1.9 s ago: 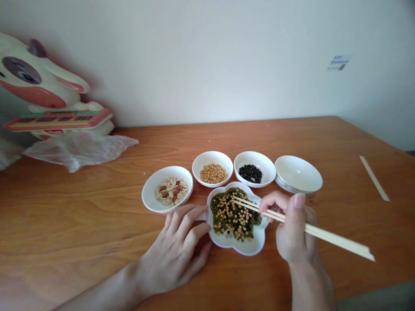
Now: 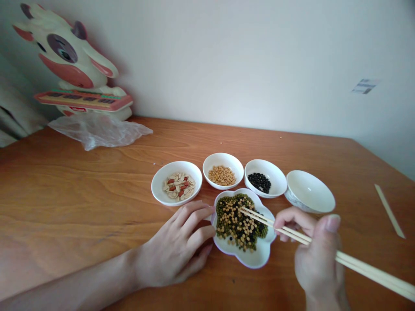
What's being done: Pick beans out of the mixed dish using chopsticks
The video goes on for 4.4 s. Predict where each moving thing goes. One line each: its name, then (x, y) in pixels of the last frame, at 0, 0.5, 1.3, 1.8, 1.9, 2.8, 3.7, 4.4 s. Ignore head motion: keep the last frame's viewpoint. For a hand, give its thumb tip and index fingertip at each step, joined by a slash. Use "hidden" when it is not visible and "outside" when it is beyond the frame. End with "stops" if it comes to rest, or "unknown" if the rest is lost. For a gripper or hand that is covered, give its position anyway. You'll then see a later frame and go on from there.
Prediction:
pair of wooden chopsticks: (311, 243) (309, 241) (317, 232) (309, 241) (314, 240) (302, 239) (300, 238) (304, 220)
right hand: (335, 226)/(276, 236) (327, 222)/(272, 233) outside/(301, 223) (380, 236)/(281, 221) (389, 240)/(285, 230) (328, 225)/(269, 234) (328, 222)/(268, 232) (366, 211)/(275, 206)

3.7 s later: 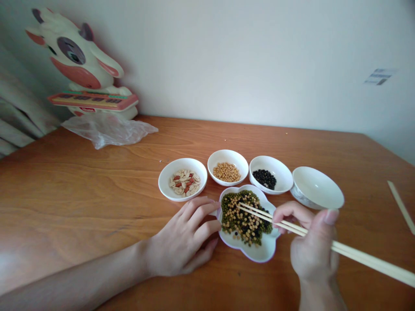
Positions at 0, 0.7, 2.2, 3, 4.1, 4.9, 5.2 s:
pair of wooden chopsticks: (307, 233) (311, 215) (300, 231) (311, 219) (294, 229) (310, 231) (305, 223)
right hand: (337, 217)/(274, 227) (378, 205)/(281, 201) (321, 212)/(269, 225) (379, 214)/(279, 199) (309, 209)/(261, 225) (381, 229)/(279, 218) (355, 213)/(273, 208)

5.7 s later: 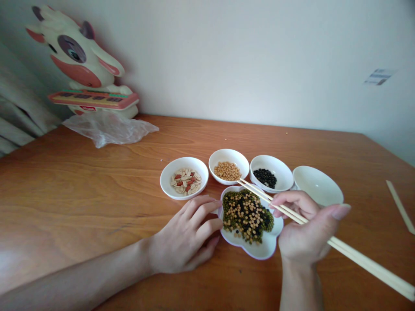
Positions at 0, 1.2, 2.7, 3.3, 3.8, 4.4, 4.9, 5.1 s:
pair of wooden chopsticks: (306, 222) (292, 230) (302, 232) (303, 219) (305, 221) (296, 227) (296, 229) (292, 226)
left hand: (213, 236)/(224, 225) (214, 236)/(224, 225) (214, 236)/(225, 226) (213, 235)/(225, 226) (213, 236)/(224, 225) (213, 235)/(220, 230) stops
right hand: (348, 210)/(272, 206) (310, 211)/(258, 225) (343, 220)/(267, 222) (344, 205)/(272, 203) (344, 204)/(275, 205) (315, 204)/(265, 219) (312, 207)/(264, 222) (306, 205)/(261, 220)

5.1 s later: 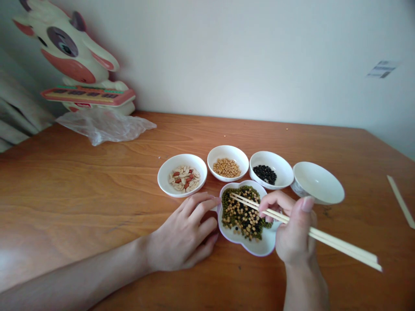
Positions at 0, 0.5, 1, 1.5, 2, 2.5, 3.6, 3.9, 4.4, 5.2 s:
pair of wooden chopsticks: (292, 223) (291, 223) (290, 223) (294, 224) (295, 224) (294, 222) (309, 220) (293, 210) (299, 225) (289, 224)
right hand: (307, 201)/(261, 217) (302, 199)/(259, 218) (306, 201)/(259, 218) (310, 200)/(261, 219) (313, 202)/(262, 217) (306, 198)/(262, 216) (380, 215)/(276, 207) (323, 189)/(262, 198) (326, 205)/(262, 207) (299, 201)/(256, 217)

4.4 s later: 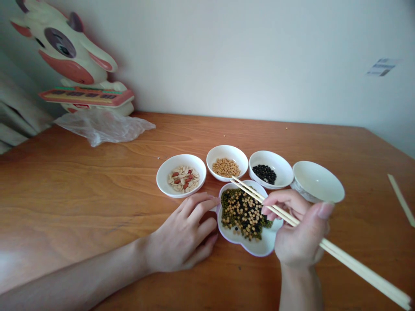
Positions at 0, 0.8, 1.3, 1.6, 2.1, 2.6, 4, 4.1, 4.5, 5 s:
pair of wooden chopsticks: (298, 225) (288, 223) (285, 222) (283, 221) (287, 224) (286, 223) (284, 222) (284, 222) (284, 220) (290, 223)
right hand: (326, 204)/(262, 207) (298, 200)/(255, 217) (296, 200)/(254, 216) (291, 196)/(253, 215) (300, 202)/(256, 218) (297, 200)/(254, 219) (294, 199)/(254, 218) (294, 197)/(254, 217) (296, 195)/(255, 215) (302, 197)/(257, 217)

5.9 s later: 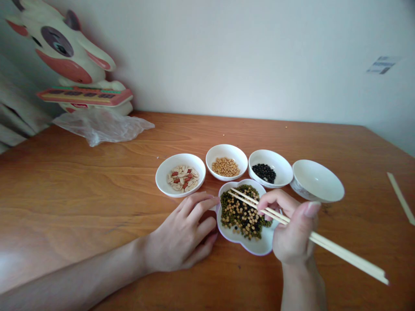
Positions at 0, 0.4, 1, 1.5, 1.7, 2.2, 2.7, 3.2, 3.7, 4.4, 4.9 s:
pair of wooden chopsticks: (293, 225) (289, 222) (288, 221) (284, 222) (282, 221) (290, 223) (307, 226) (291, 216) (286, 214) (290, 216) (285, 216)
right hand: (313, 205)/(258, 216) (302, 197)/(257, 215) (299, 197)/(256, 216) (296, 199)/(254, 214) (293, 198)/(254, 215) (307, 199)/(258, 215) (357, 210)/(275, 217) (315, 194)/(259, 208) (308, 192)/(257, 209) (314, 194)/(260, 210) (300, 191)/(254, 209)

